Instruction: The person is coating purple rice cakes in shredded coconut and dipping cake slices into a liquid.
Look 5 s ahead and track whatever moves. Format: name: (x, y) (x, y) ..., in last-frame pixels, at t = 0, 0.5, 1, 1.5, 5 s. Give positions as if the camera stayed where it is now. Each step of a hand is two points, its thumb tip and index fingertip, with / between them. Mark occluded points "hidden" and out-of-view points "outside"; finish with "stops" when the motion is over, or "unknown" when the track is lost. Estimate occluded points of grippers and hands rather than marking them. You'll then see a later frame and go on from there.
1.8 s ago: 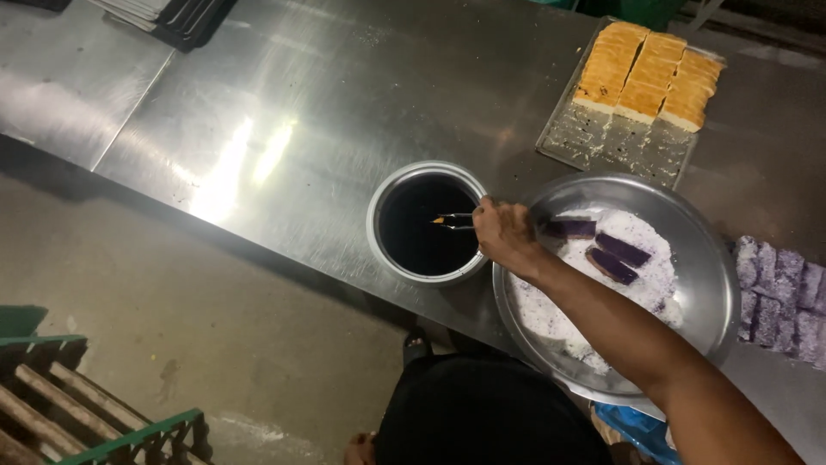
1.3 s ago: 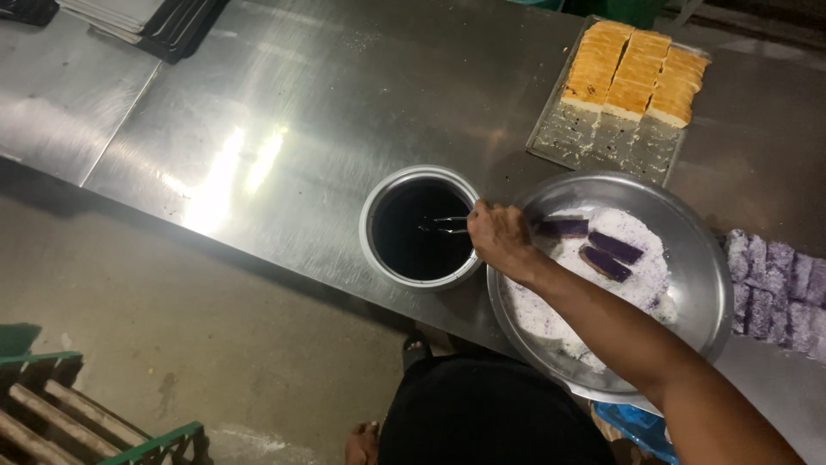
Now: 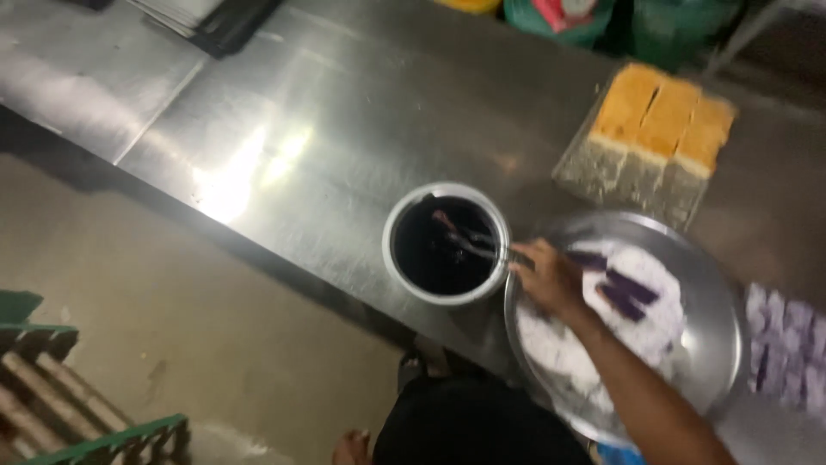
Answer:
metal tongs: (483, 249) (498, 242) (497, 257) (496, 268) (594, 215)
cake slice: (445, 225) (459, 215) (454, 231) (456, 243) (593, 298)
right hand: (508, 266)/(512, 248) (518, 269)/(525, 248) (520, 276)/(526, 254) (518, 294)/(524, 273) (618, 236)/(623, 217)

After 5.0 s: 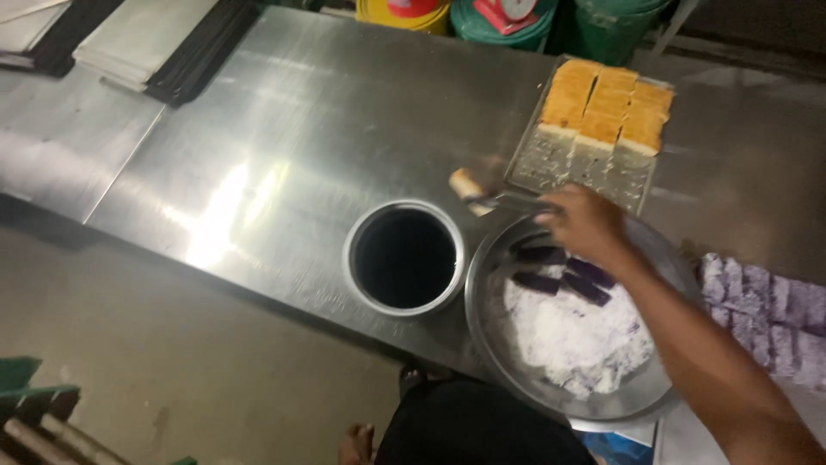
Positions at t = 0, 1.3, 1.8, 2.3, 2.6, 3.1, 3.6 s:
metal tongs: (514, 204) (415, 262) (422, 263) (432, 258) (434, 273) (426, 280) (432, 286)
cake slice: (471, 191) hidden (401, 262) (395, 235) (394, 249) (394, 259) (398, 267)
right hand: (538, 222)/(542, 202) (446, 263)/(445, 258) (451, 273)/(448, 262) (453, 281)/(458, 259) (455, 292)/(460, 273) (452, 300)/(456, 281) (457, 306)/(461, 285)

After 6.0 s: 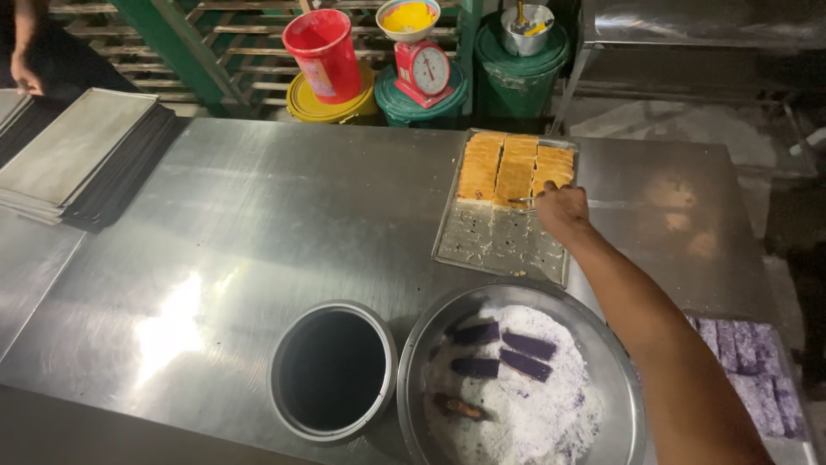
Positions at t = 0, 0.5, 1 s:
metal tongs: (529, 199) (535, 225) (482, 271)
cake slice: (512, 203) (512, 224) (437, 263)
right hand: (551, 210)/(548, 206) (556, 234)/(564, 228) (507, 291)/(512, 268)

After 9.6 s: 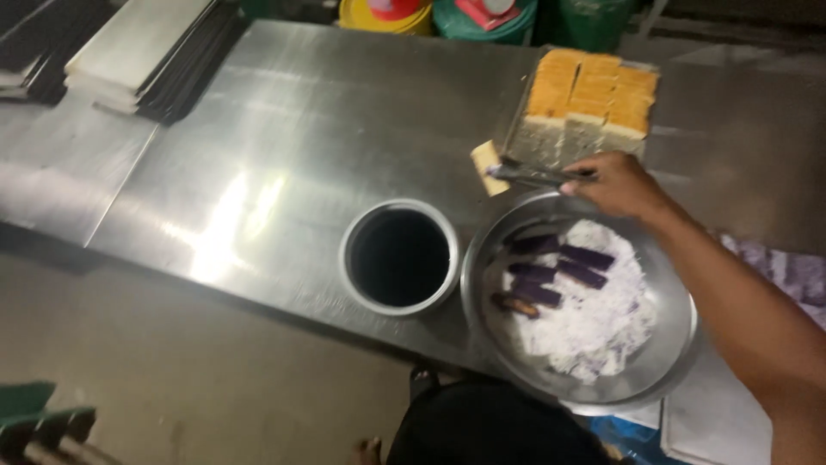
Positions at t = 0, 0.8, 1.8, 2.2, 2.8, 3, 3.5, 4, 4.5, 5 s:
metal tongs: (536, 174) (420, 267) (412, 268) (413, 269) (428, 261) (431, 259) (433, 261) (432, 271) (466, 275) (620, 257)
cake slice: (489, 168) (404, 269) (386, 268) (379, 268) (388, 241) (392, 238) (394, 242) (392, 252) (428, 251) (600, 236)
right hand: (564, 191)/(570, 171) (445, 271)/(441, 261) (443, 269)/(442, 262) (442, 284)/(442, 267) (448, 281)/(453, 260) (452, 280)/(456, 259) (455, 281)/(459, 262) (452, 293)/(460, 273) (487, 302)/(495, 282) (647, 292)/(654, 268)

